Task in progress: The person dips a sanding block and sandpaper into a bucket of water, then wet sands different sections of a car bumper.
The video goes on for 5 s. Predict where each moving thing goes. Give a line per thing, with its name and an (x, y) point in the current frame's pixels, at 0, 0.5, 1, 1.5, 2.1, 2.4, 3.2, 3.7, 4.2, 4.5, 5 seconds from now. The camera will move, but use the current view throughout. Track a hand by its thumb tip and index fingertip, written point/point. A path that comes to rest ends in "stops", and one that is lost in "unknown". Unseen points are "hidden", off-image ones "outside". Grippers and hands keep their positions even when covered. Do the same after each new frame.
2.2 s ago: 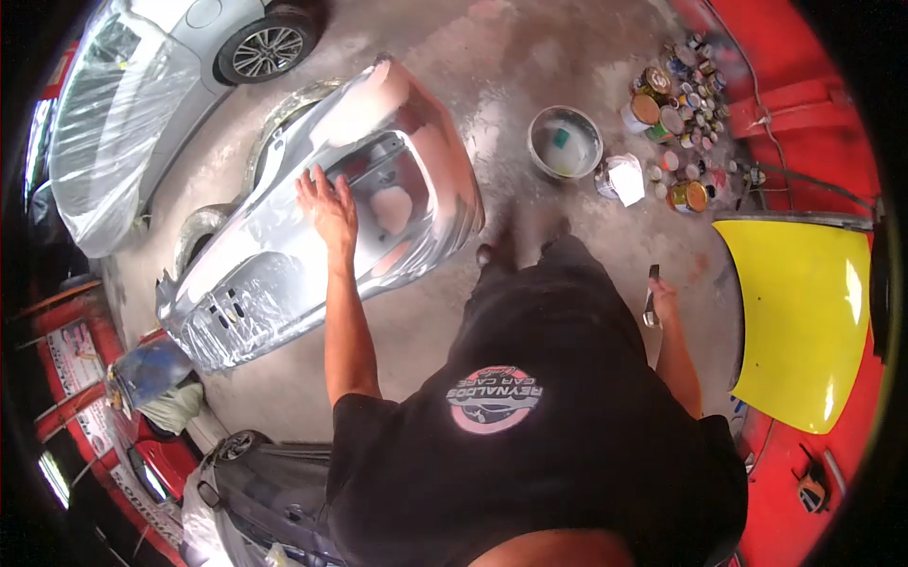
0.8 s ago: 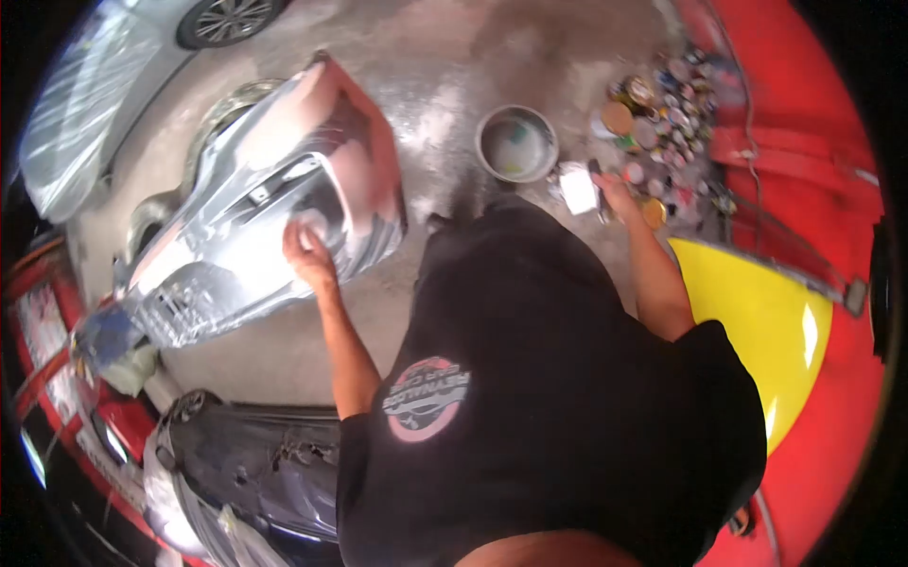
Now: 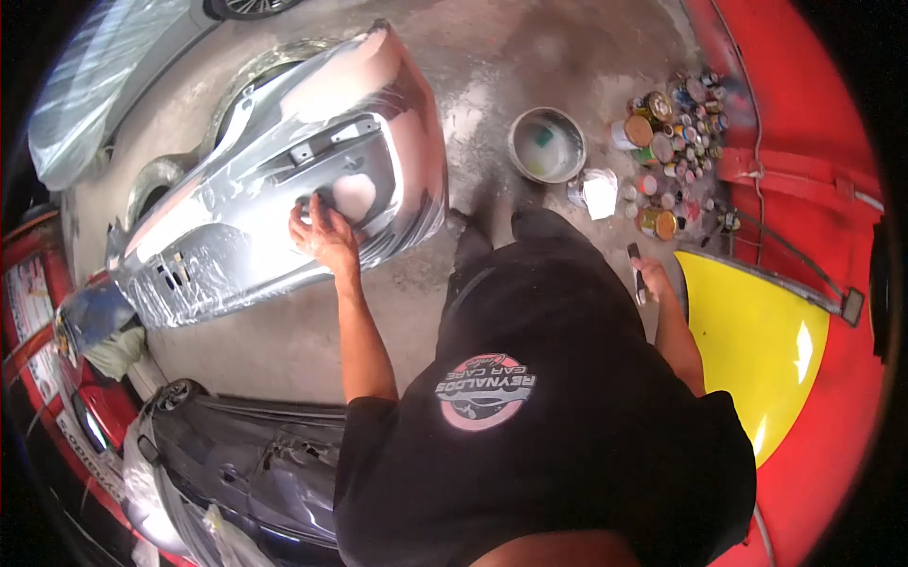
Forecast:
yellow-backed sandpaper sheet: (638, 278) (659, 192) (685, 211) (652, 168) (350, 220) (283, 255) (362, 201) (510, 142) (562, 138) (558, 132) (543, 127)
flat brown wooden block: (634, 254) (649, 169) (674, 190) (645, 143) (350, 187) (292, 227) (298, 254) stops
thin black sanding block: hidden hidden hidden hidden hidden hidden (334, 247) (488, 152) (551, 134) (549, 129) (536, 138)
left hand: (328, 209)/(317, 193) (381, 197)/(345, 189) (426, 110)/(382, 104) (423, 211)/(402, 197) (374, 233)/(350, 219) (303, 252)/(281, 255) (362, 231)/(366, 231) (498, 153)/(491, 147) (559, 139)/(548, 137) (553, 132)/(548, 129) (534, 135)/(535, 140)
right hand: (634, 254)/(634, 265) (653, 174)/(651, 172) (674, 195)/(676, 193) (646, 151)/(643, 151) (342, 196)/(336, 190) (284, 237)/(283, 227) (398, 189)/(388, 183) (530, 143)/(515, 136) (573, 150)/(558, 130) (564, 138)/(555, 124) (547, 135)/(547, 129)

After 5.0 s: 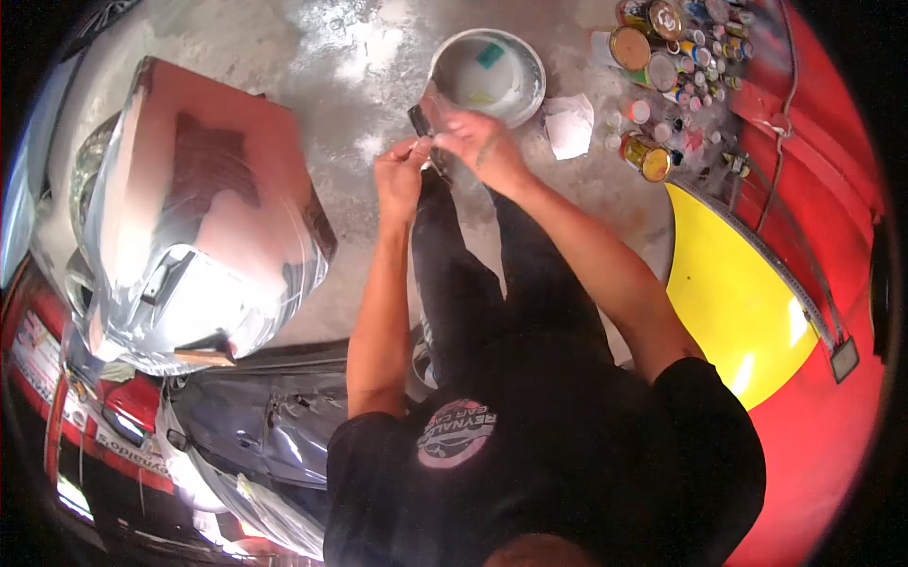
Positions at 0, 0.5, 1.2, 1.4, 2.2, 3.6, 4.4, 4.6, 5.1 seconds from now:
yellow-backed sandpaper sheet: (440, 116) (479, 103) (474, 82) (473, 82) (288, 275) (224, 376) (242, 276) (232, 297) (229, 281)
thin black sanding block: (428, 139) (451, 113) (440, 135) (430, 143) (255, 320) (219, 376) hidden hidden hidden
left hand: (424, 137)/(429, 139) (446, 110)/(450, 112) (445, 135)/(437, 126) (444, 137)/(439, 132) (301, 322)/(259, 272) (217, 385)/(206, 379) (120, 327)/(101, 323) (116, 330)/(100, 316) (112, 328)/(96, 313)
right hand: (444, 138)/(449, 118) (493, 104)/(490, 106) (475, 83)/(474, 77) (483, 86)/(481, 82) (324, 250)/(287, 230) (238, 375)/(224, 360) (222, 277)/(221, 253) (206, 293)/(212, 272) (198, 272)/(210, 256)

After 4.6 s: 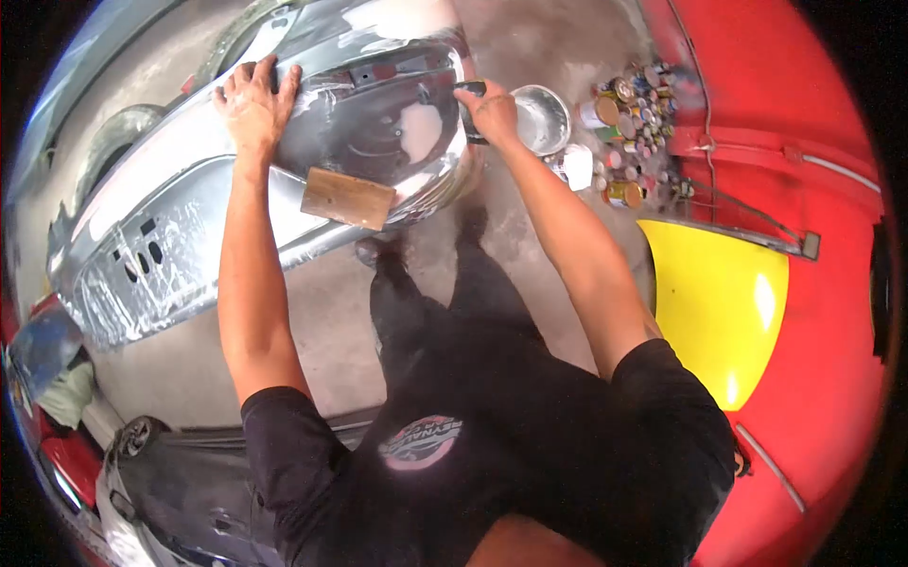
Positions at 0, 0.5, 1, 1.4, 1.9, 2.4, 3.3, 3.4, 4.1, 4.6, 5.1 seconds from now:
yellow-backed sandpaper sheet: (470, 111) (467, 102) (465, 99) (463, 112) (467, 98) (486, 135) (467, 138) (462, 107) (461, 92) (466, 141) (467, 100)
flat brown wooden block: (348, 198) (348, 198) (348, 198) (348, 198) (372, 223) (269, 204) (257, 213) stops
left hand: (297, 66)/(273, 51) (291, 63)/(269, 48) (293, 63)/(273, 47) (293, 63)/(273, 45) (368, 218)/(400, 168) (291, 219)/(264, 176) (263, 76)/(243, 64) stops
right hand: (459, 90)/(468, 83) (461, 74)/(478, 71) (455, 79)/(470, 77) (452, 81)/(465, 79) (454, 73)/(472, 71) (474, 111)/(485, 103) (460, 112)/(472, 113) (455, 82)/(467, 83) (453, 70)/(464, 67) (455, 117)/(468, 112) (452, 74)/(468, 70)

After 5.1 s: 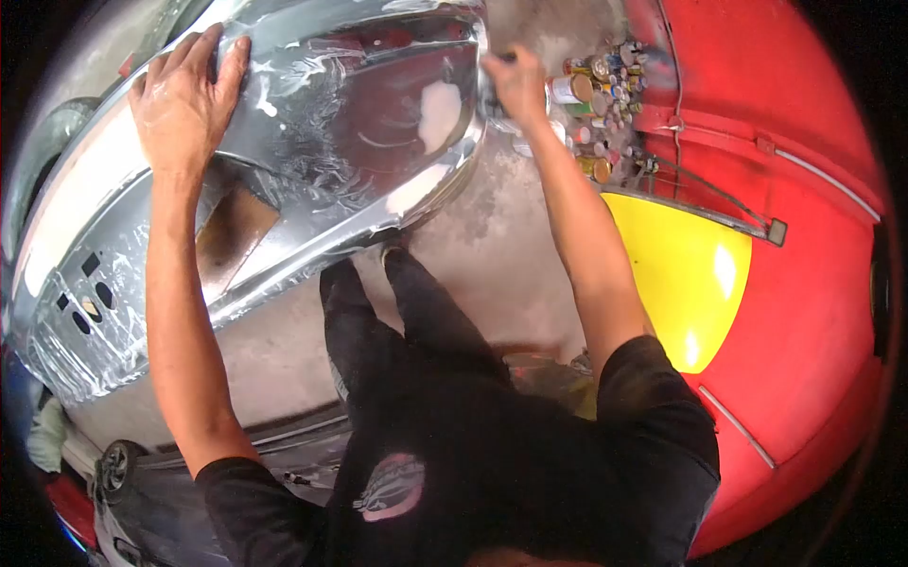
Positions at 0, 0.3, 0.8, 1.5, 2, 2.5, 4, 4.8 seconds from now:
yellow-backed sandpaper sheet: (492, 85) (490, 106) (491, 64) (491, 85) (490, 108) (489, 57) (492, 47) (493, 87)
right hand: (480, 53)/(494, 50) (479, 69)/(492, 62) (481, 39)/(491, 37) (488, 58)/(500, 57) (480, 78)/(492, 75) (472, 31)/(482, 25) (473, 31)/(474, 21) (478, 61)/(491, 58)

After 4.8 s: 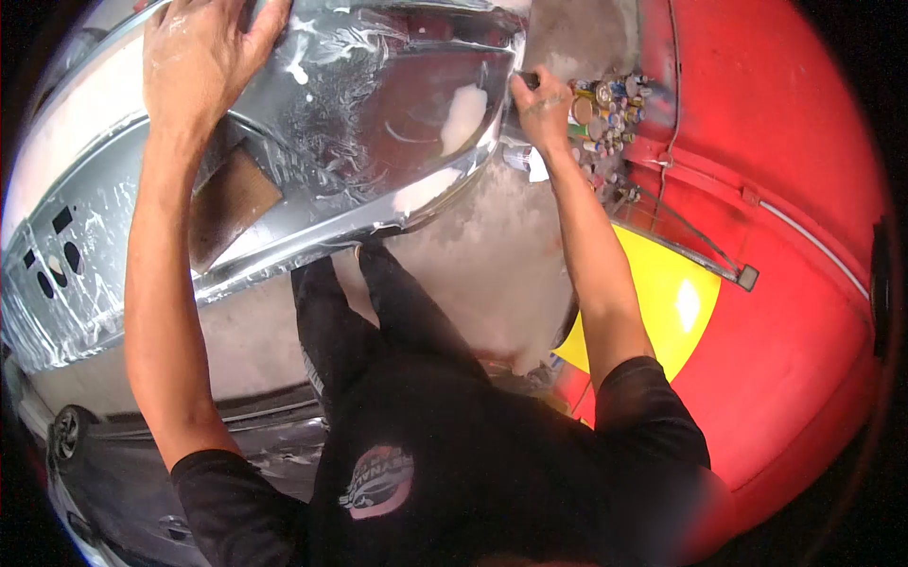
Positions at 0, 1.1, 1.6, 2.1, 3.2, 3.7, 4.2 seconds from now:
yellow-backed sandpaper sheet: (521, 102) (505, 146) (499, 158) (501, 153) (485, 174) (495, 165) (494, 178)
right hand: (513, 72)/(525, 72) (501, 120)/(511, 118) (494, 134)/(506, 136) (496, 122)/(508, 125) (494, 142)/(503, 142) (495, 134)/(500, 135) (489, 144)/(495, 143)

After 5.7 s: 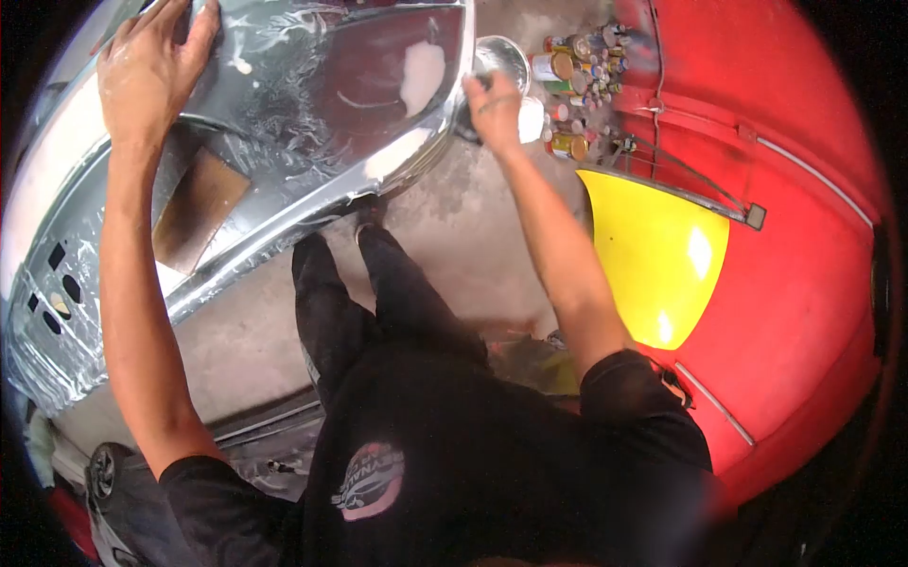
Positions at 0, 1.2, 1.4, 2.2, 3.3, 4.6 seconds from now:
yellow-backed sandpaper sheet: (470, 108) (468, 95) (471, 34) (474, 41) (474, 55) (473, 20)
right hand: (466, 78)/(479, 78) (463, 55)/(478, 62) (469, 12)/(486, 19) (473, 9)/(486, 15) (470, 21)/(482, 22) outside

